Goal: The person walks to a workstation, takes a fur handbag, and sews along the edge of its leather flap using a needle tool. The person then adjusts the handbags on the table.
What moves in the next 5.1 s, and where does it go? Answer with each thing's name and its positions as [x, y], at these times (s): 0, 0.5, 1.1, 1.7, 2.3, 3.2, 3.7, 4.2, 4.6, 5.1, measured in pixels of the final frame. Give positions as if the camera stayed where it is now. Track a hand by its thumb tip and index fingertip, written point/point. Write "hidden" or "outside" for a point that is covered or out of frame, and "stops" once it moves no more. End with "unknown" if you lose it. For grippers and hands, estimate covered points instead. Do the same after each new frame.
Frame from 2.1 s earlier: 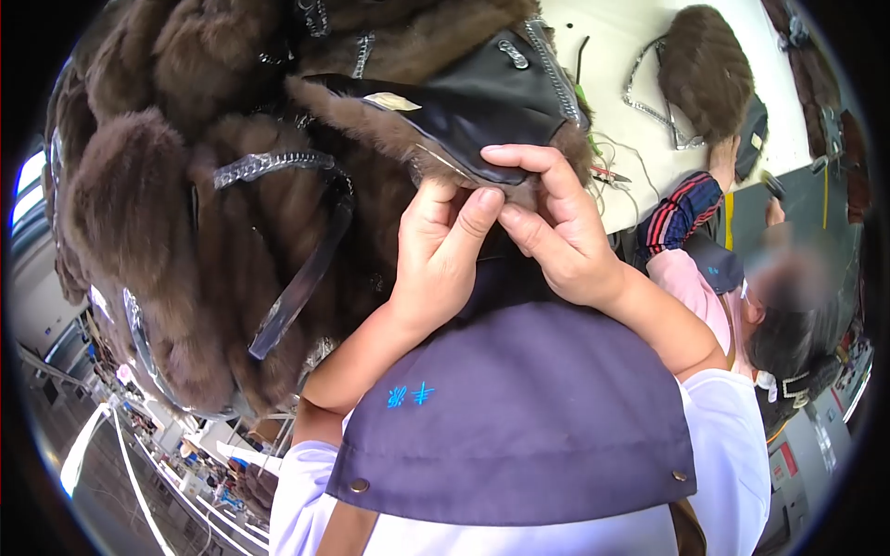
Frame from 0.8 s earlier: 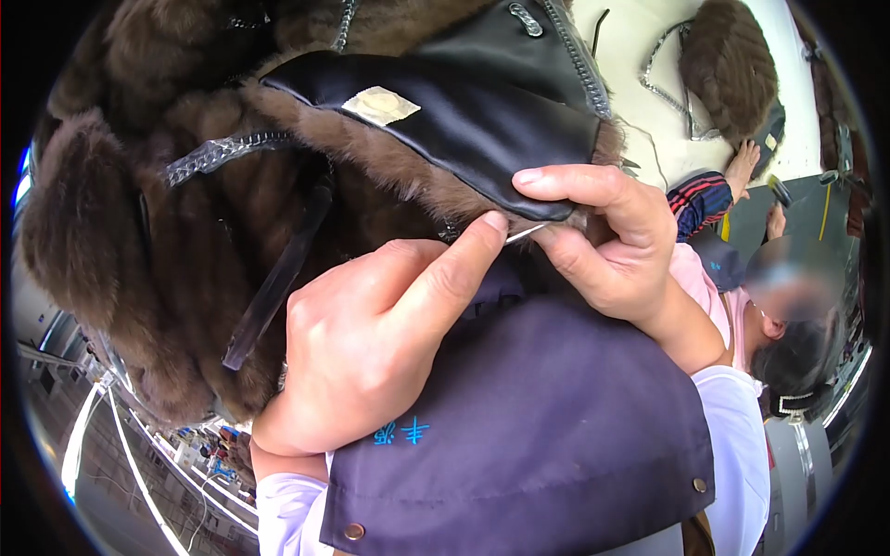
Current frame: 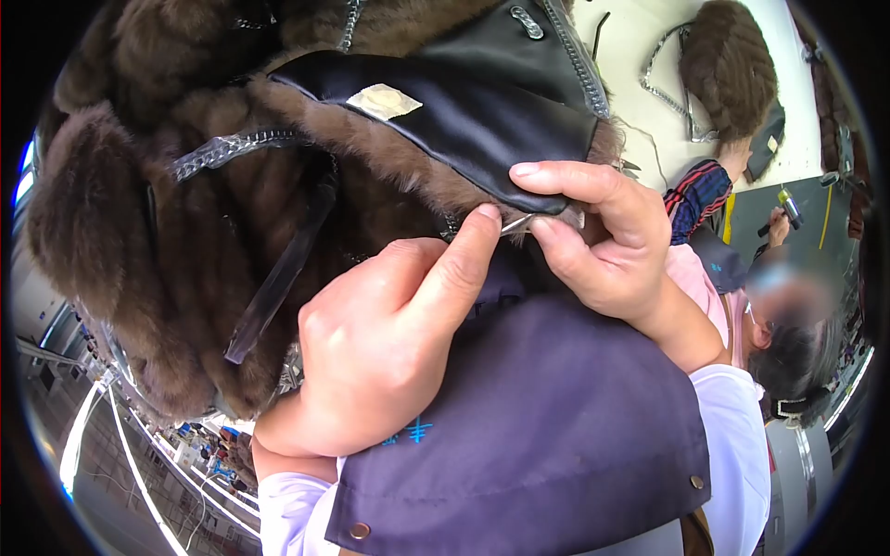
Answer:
brown fur handbag with black leather flap and chain strap: [452, 97] [456, 98] [456, 107] [442, 106] [414, 128] [426, 119] [419, 126] [420, 126] [418, 127] [416, 116]
white-handled needle awl with string: [498, 234] [498, 233] [499, 249] [487, 246] [447, 274] [459, 264] [456, 264] [464, 263] [461, 263] [451, 263]
left hand: [446, 284]/[488, 213] [433, 254]/[462, 222] [447, 270]/[480, 232] [444, 266]/[478, 232] [401, 281]/[427, 256] [418, 301]/[439, 254] [412, 288]/[433, 249] [426, 276]/[447, 252] [428, 275]/[452, 249] [416, 278]/[437, 246]
right hand: [543, 222]/[525, 175] [527, 236]/[524, 188] [531, 252]/[521, 214] [525, 245]/[511, 210] [493, 274]/[484, 230] [495, 247]/[486, 207] [487, 260]/[478, 221] [488, 264]/[481, 226] [488, 265]/[483, 226] [507, 254]/[498, 211]

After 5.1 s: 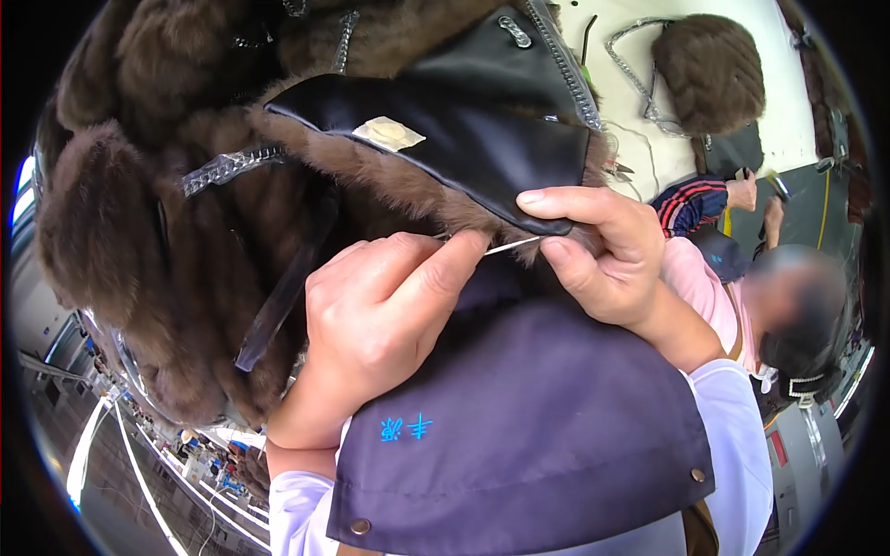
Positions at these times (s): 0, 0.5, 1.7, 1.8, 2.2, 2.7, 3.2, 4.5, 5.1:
brown fur handbag with black leather flap and chain strap: [448, 108] [452, 110] [445, 113] [444, 111] [444, 111] [442, 110] [443, 110] [437, 79] [458, 67]
white-handled needle awl with string: [485, 253] [500, 244] [495, 247] [485, 240] [476, 256] [478, 245] [486, 243] [308, 146] [391, 177]
left hand: [449, 270]/[473, 234] [459, 273]/[487, 229] [458, 259]/[473, 237] [454, 259]/[469, 237] [438, 267]/[464, 234] [442, 267]/[468, 228] [449, 260]/[473, 229] [359, 129]/[332, 121] [394, 143]/[396, 153]
right hand: [540, 241]/[532, 198] [548, 235]/[540, 192] [526, 236]/[516, 207] [521, 229]/[510, 199] [523, 235]/[505, 193] [531, 230]/[506, 195] [530, 230]/[505, 197] [657, 169]/[648, 143] [480, 108]/[448, 156]

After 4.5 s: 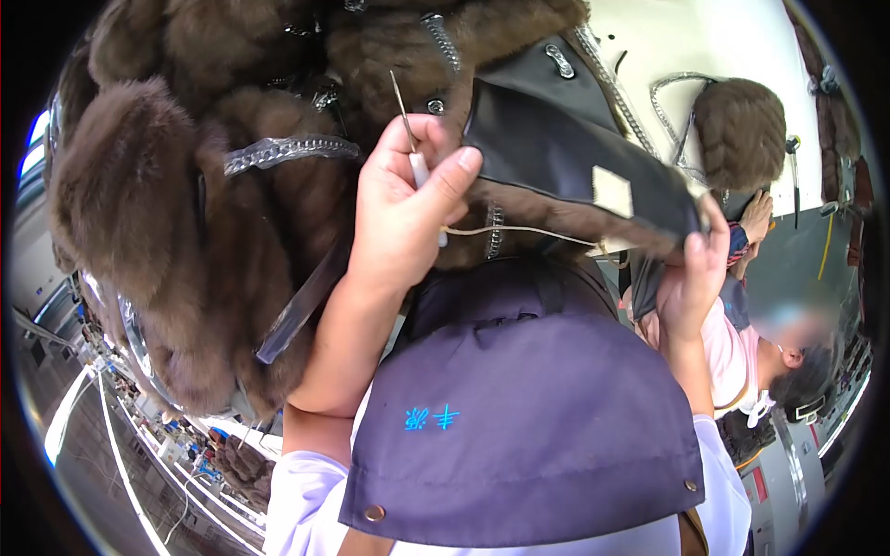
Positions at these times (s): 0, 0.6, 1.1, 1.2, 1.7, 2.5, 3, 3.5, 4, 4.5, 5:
brown fur handbag with black leather flap and chain strap: [515, 111] [534, 105] [539, 104] [538, 102] [540, 103] [530, 101] [527, 112] [587, 116] [574, 151] stops
white-handled needle awl with string: [417, 160] [508, 207] [526, 202] [525, 200] [528, 199] [508, 197] [517, 234] [494, 249] [524, 333] [654, 285] [693, 222]
left hand: [474, 156]/[445, 141] [514, 179]/[508, 186] [519, 215]/[506, 198] [517, 214]/[506, 195] [520, 213]/[506, 190] [502, 213]/[489, 188] [503, 236]/[488, 226] [486, 248]/[491, 262] [464, 297]/[511, 285] [560, 327]/[574, 291] [553, 338]/[557, 313]
right hand: [700, 228]/[694, 204] [583, 161]/[545, 196] [599, 161]/[578, 188] [600, 159]/[576, 183] [603, 163]/[575, 174] [586, 161]/[563, 186] [564, 184]/[554, 231] [670, 128]/[631, 169] [525, 342]/[498, 334] [642, 311]/[612, 316] [690, 230]/[685, 232]

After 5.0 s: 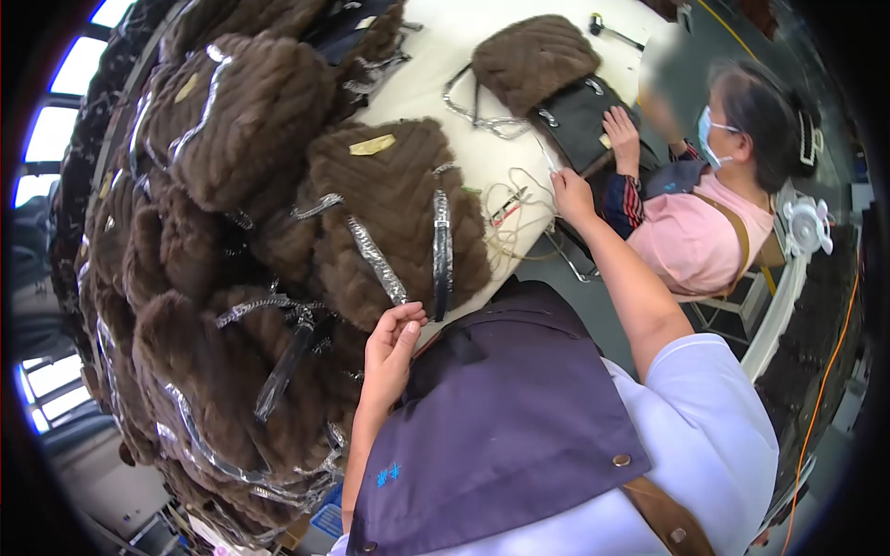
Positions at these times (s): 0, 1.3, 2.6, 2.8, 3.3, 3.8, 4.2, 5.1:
brown fur handbag with black leather flap and chain strap: [394, 218] [401, 229] [415, 176] stops
white-handled needle awl with string: [552, 167] [530, 159] [531, 167] [530, 165] [527, 154] [535, 148] stops
left hand: [417, 322]/[421, 307] [450, 326]/[438, 276] [414, 224]/[411, 222] [405, 232]/[404, 227] [386, 259]/[393, 253] [388, 271]/[394, 264] stops
right hand: [552, 174]/[556, 179] [533, 177]/[543, 173] [534, 178]/[541, 172] [531, 176]/[539, 171] [528, 164]/[537, 155] [498, 170]/[509, 145] [428, 247]/[424, 196] [456, 257]/[444, 204]

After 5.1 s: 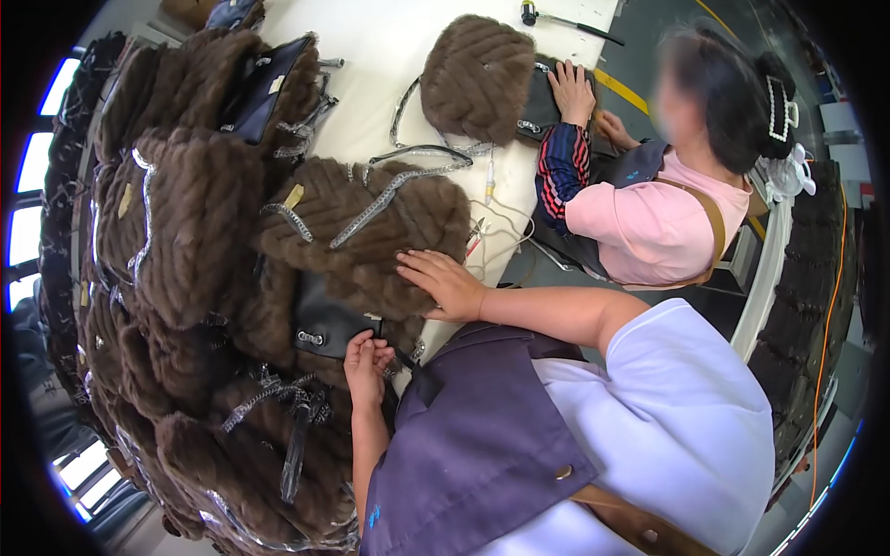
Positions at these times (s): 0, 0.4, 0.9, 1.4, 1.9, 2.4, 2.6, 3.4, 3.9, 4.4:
brown fur handbag with black leather flap and chain strap: [369, 229] [369, 229] [369, 229] [369, 229] [369, 229] [371, 223] [370, 224] [421, 235] [491, 106] [517, 81]
left hand: [367, 340]/[370, 332] [367, 339]/[370, 331] [367, 340]/[370, 331] [370, 344]/[373, 336] [375, 375]/[378, 365] [369, 382]/[371, 372] [372, 380]/[374, 370] [366, 376]/[369, 366] [337, 377]/[340, 365] [344, 370]/[347, 360]

